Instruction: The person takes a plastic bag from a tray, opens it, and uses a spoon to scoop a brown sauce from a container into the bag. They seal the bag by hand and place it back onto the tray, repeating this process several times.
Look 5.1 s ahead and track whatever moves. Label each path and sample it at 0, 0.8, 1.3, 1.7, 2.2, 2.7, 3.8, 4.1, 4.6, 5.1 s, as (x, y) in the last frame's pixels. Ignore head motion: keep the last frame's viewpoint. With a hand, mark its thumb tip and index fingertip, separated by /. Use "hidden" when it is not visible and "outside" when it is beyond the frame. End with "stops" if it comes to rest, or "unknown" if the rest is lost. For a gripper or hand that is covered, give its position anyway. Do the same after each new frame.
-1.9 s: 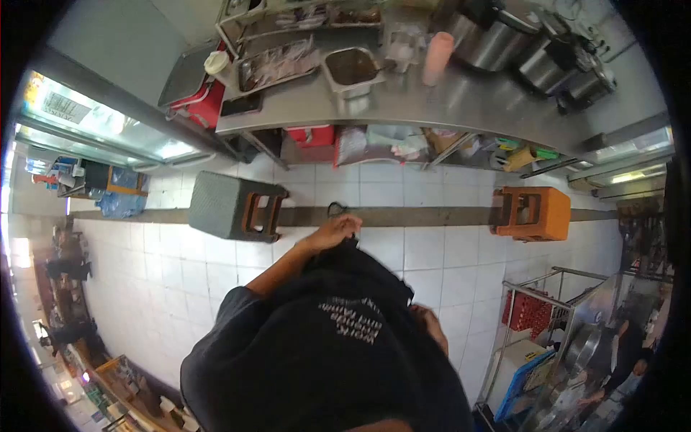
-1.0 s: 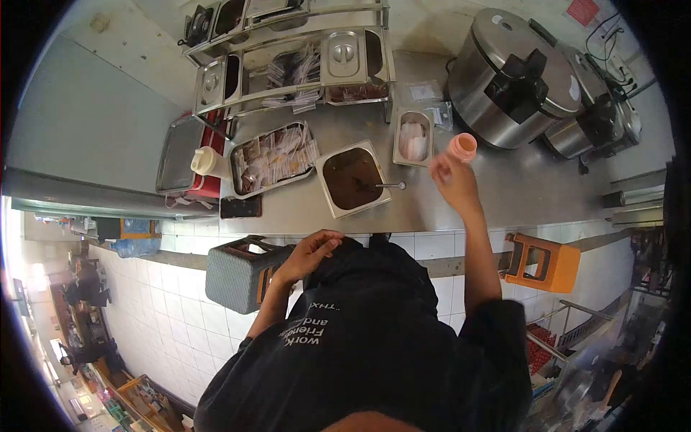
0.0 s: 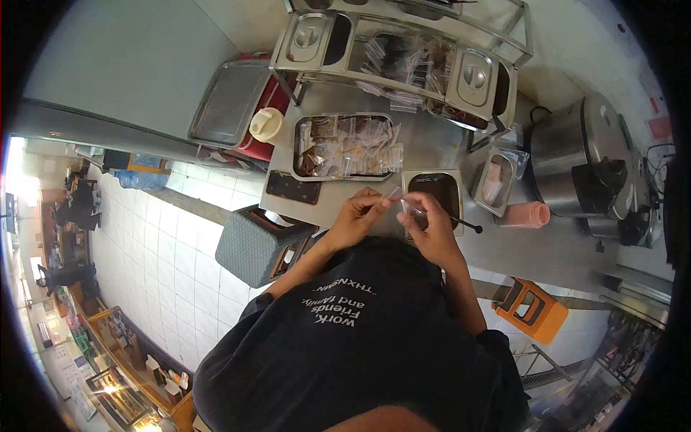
small clear zip bag: (402, 205) (354, 211) (358, 213) (379, 217) (374, 214) (369, 206) (357, 207) (360, 209) (373, 203) (352, 232)
left hand: (386, 208)/(392, 207) (349, 211)/(354, 211) (356, 213)/(358, 211) (376, 221)/(375, 217) (375, 223)/(368, 225) (364, 202)/(350, 211) (352, 209)/(340, 181) (366, 218)/(361, 176) (376, 214)/(369, 185) (348, 241)/(347, 225)
right hand: (400, 206)/(406, 202) (361, 232)/(357, 222) (353, 221)/(362, 208) (374, 226)/(384, 219) (376, 230)/(387, 229) (370, 216)/(377, 215) (380, 226)/(374, 222) (374, 226)/(378, 222) (369, 221)/(379, 218) (364, 248)/(374, 242)

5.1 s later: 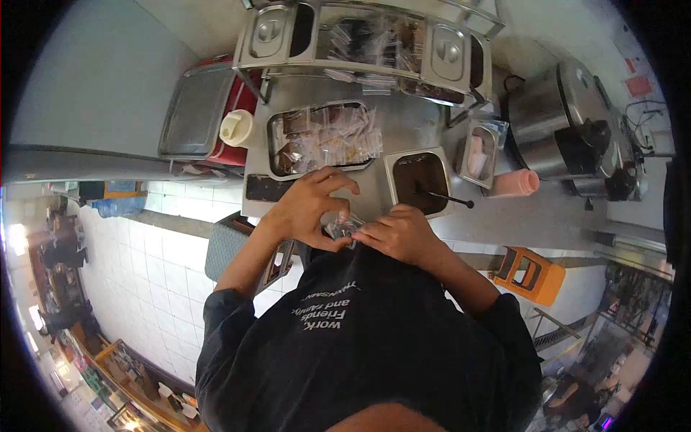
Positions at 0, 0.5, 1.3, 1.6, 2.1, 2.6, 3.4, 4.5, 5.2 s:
small clear zip bag: (344, 227) (362, 193) (370, 201) (372, 193) (378, 183) (396, 185) (426, 179) (417, 177) (418, 203)
black long-handled spoon: (447, 198) (447, 198) (441, 193) (441, 189) (418, 194) (440, 204) (458, 191) (455, 188) hidden
left hand: (342, 237)/(338, 221) (374, 217)/(358, 166) (390, 211)/(378, 177) (389, 206)/(374, 169) (391, 198)/(381, 161) (405, 195)/(404, 166) (434, 195)/(430, 158) (434, 194)/(425, 156) (401, 204)/(406, 198)
right hand: (359, 242)/(369, 234) (372, 213)/(379, 209) (437, 190)/(442, 187) (442, 194)/(443, 194) (426, 201)/(424, 195) (446, 215)/(449, 208) (468, 209)/(473, 200) (454, 207)/(461, 196) (437, 201)/(428, 190)

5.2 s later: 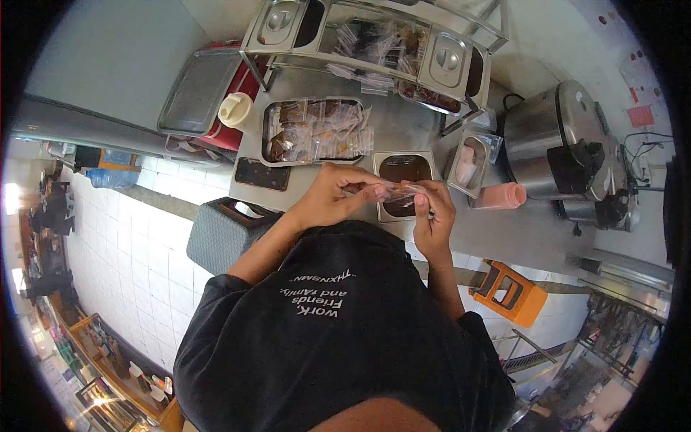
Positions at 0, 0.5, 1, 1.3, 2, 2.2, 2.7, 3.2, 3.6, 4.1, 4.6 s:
small clear zip bag: (397, 194) (406, 207) (400, 210) (398, 214) (353, 204) (341, 192) (327, 191) (295, 186) (262, 165) (285, 113) (285, 113)
left hand: (380, 193)/(386, 189) (385, 208)/(382, 207) (389, 216)/(374, 215) (389, 217)/(372, 217) (350, 201)/(341, 196) (334, 188)/(337, 132) (317, 189)/(331, 134) (282, 190)/(296, 142) (208, 149)/(212, 127) (174, 178)/(201, 148) (309, 176)/(312, 160)
right hand: (416, 194)/(409, 184) (419, 205)/(412, 204) (412, 204)/(406, 209) (401, 209)/(400, 210) (352, 197)/(357, 204) (341, 189)/(345, 192) (327, 187)/(332, 188) (299, 179)/(304, 181) (272, 163)/(279, 163) (315, 123)/(326, 116) (463, 173)/(472, 166)

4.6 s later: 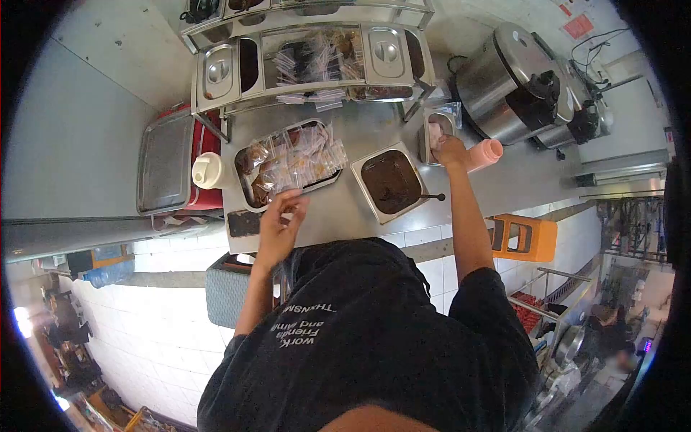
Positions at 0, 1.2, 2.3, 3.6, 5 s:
small clear zip bag: hidden (379, 173) (370, 188) (370, 187) (350, 196)
left hand: (302, 209)/(299, 193) (352, 190)/(331, 169) (378, 210)/(352, 161) (381, 213)/(375, 207) (349, 208)/(351, 218)
right hand: (437, 149)/(442, 139) (381, 189)/(380, 178) (377, 211)/(391, 185) (383, 209)/(391, 210) (365, 217)/(358, 202)

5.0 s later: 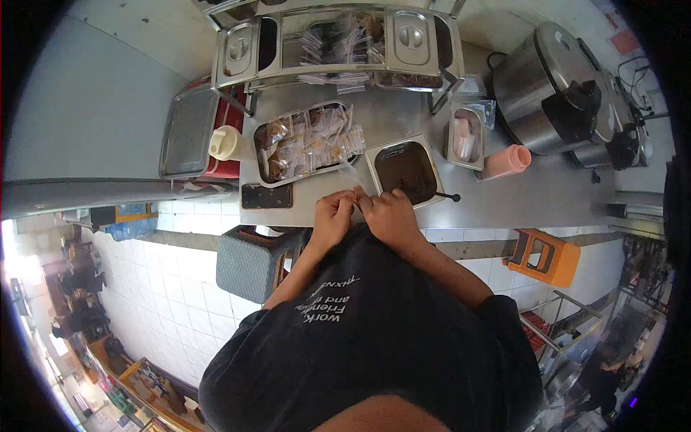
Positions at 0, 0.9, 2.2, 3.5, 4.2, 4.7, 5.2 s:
small clear zip bag: (354, 184) (358, 189) (364, 137) (401, 158) (404, 152) (395, 155) (389, 172)
black long-handled spoon: (435, 193) (435, 193) (402, 182) (439, 159) (440, 163) (447, 159) (406, 152)
left hand: (351, 196)/(353, 206) (372, 204)/(370, 166) (370, 115)/(381, 123) (414, 174)/(404, 136) (416, 169)/(405, 131) (406, 170)/(393, 134) (377, 172)/(382, 158)
right hand: (365, 208)/(361, 192) (371, 203)/(375, 189) (419, 192)/(419, 189) (461, 182)/(466, 175) (465, 186)/(470, 179) (458, 177)/(460, 170) (391, 173)/(391, 162)

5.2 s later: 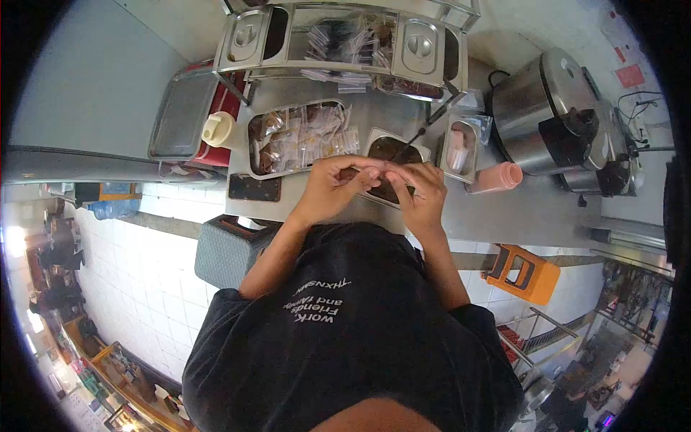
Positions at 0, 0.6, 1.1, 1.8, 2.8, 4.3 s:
small clear zip bag: (381, 176) (380, 191) (347, 198) (336, 188) (272, 131) (272, 131)
left hand: (374, 175)/(379, 161) (358, 191)/(358, 183) (325, 203)/(325, 194) (314, 186)/(315, 178) (272, 246)/(266, 238) (256, 254)/(262, 256)
right hand: (387, 177)/(388, 166) (385, 189)/(383, 183) (334, 198)/(333, 191) (319, 180)/(319, 175) (443, 137)/(448, 127) (474, 148)/(476, 136)

